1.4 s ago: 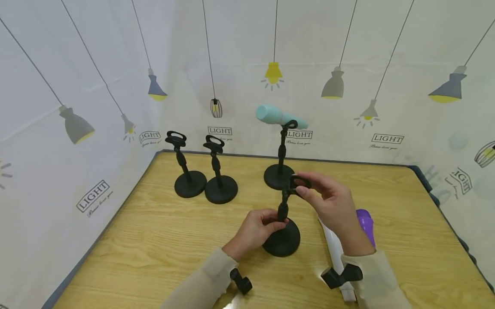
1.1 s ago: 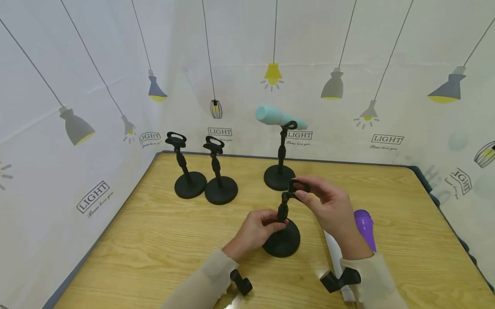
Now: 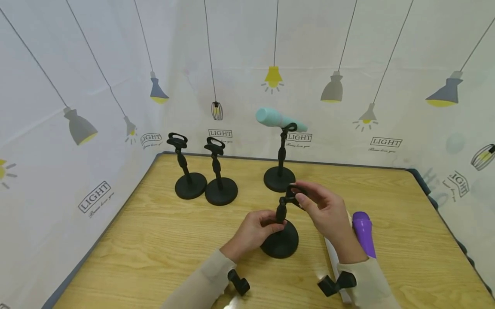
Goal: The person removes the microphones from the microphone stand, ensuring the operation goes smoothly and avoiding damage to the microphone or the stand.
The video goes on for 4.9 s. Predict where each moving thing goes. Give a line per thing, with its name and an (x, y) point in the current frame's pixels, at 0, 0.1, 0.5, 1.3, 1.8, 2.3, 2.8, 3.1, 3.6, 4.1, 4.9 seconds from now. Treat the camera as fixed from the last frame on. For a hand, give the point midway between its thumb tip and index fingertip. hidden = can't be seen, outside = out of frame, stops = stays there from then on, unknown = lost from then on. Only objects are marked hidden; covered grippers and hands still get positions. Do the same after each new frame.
black microphone stand: (281, 215) (279, 216) (269, 214) (234, 209) (212, 206) (191, 200) (174, 195) (169, 194) stops
left hand: (284, 219) (283, 219) (273, 218) (241, 212) (221, 208) (201, 202) (185, 197) (180, 197) (176, 195) (165, 204) (220, 202)
right hand: (295, 188) (294, 188) (289, 186) (266, 195) (247, 202) (235, 207) (227, 213) (219, 215) (219, 216) (222, 215) (252, 198)

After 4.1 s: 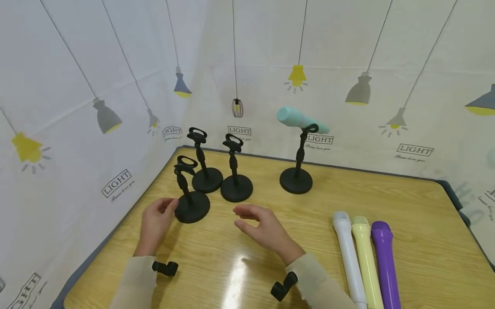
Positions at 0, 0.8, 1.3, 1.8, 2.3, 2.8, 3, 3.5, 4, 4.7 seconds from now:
black microphone stand: (299, 158) (299, 158) (299, 158) (299, 158) (299, 158) (300, 158) (300, 159) (299, 168) (299, 180) (294, 199)
teal microphone: (302, 121) (302, 121) (302, 121) (302, 121) (302, 121) (303, 122) (303, 122) (302, 130) (303, 142) (298, 160)
left hand: (182, 196) (234, 199) (267, 189) (288, 176) (297, 164) (301, 163) (301, 163) (300, 171) (300, 183) (294, 201)
right hand: (236, 212) (267, 198) (297, 188) (317, 186) (327, 187) (327, 187) (327, 188) (321, 186) (319, 183) (320, 173)

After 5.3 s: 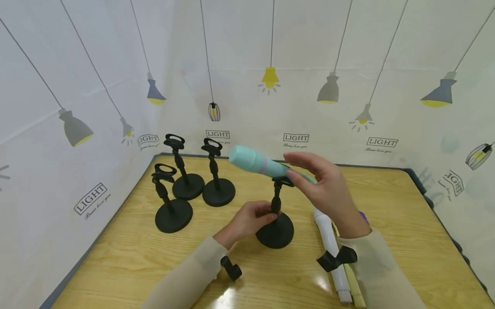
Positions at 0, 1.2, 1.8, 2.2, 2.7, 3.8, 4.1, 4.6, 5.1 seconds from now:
teal microphone: (276, 169) (278, 172) (275, 169) (270, 167) (259, 160) (245, 143) (265, 146) (289, 151) (311, 166)
right hand: (286, 165) (266, 169) (263, 168) (256, 165) (245, 158) (229, 140) (248, 141) (275, 145) (299, 154)

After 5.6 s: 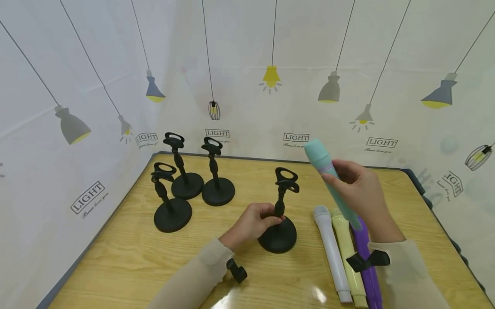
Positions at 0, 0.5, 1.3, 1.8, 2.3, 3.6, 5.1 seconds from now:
teal microphone: (335, 185) (352, 206) (376, 241) (381, 253) (384, 259) stops
right hand: (323, 167) (342, 183) (367, 213) (375, 225) (378, 233) (371, 225) (275, 201)

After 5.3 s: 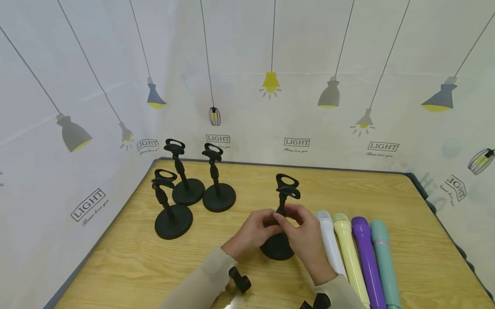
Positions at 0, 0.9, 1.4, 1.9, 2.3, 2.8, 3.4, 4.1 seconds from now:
black microphone stand: (281, 217) (280, 219) (280, 219) (281, 219) (280, 218) (277, 216) (256, 209) (227, 205)
left hand: (285, 221) (283, 220) (286, 216) (286, 219) (286, 218) (283, 220) (263, 214) (236, 208)
right hand: (276, 208) (272, 207) (275, 208) (276, 207) (277, 207) (278, 208) (272, 210) (262, 211)

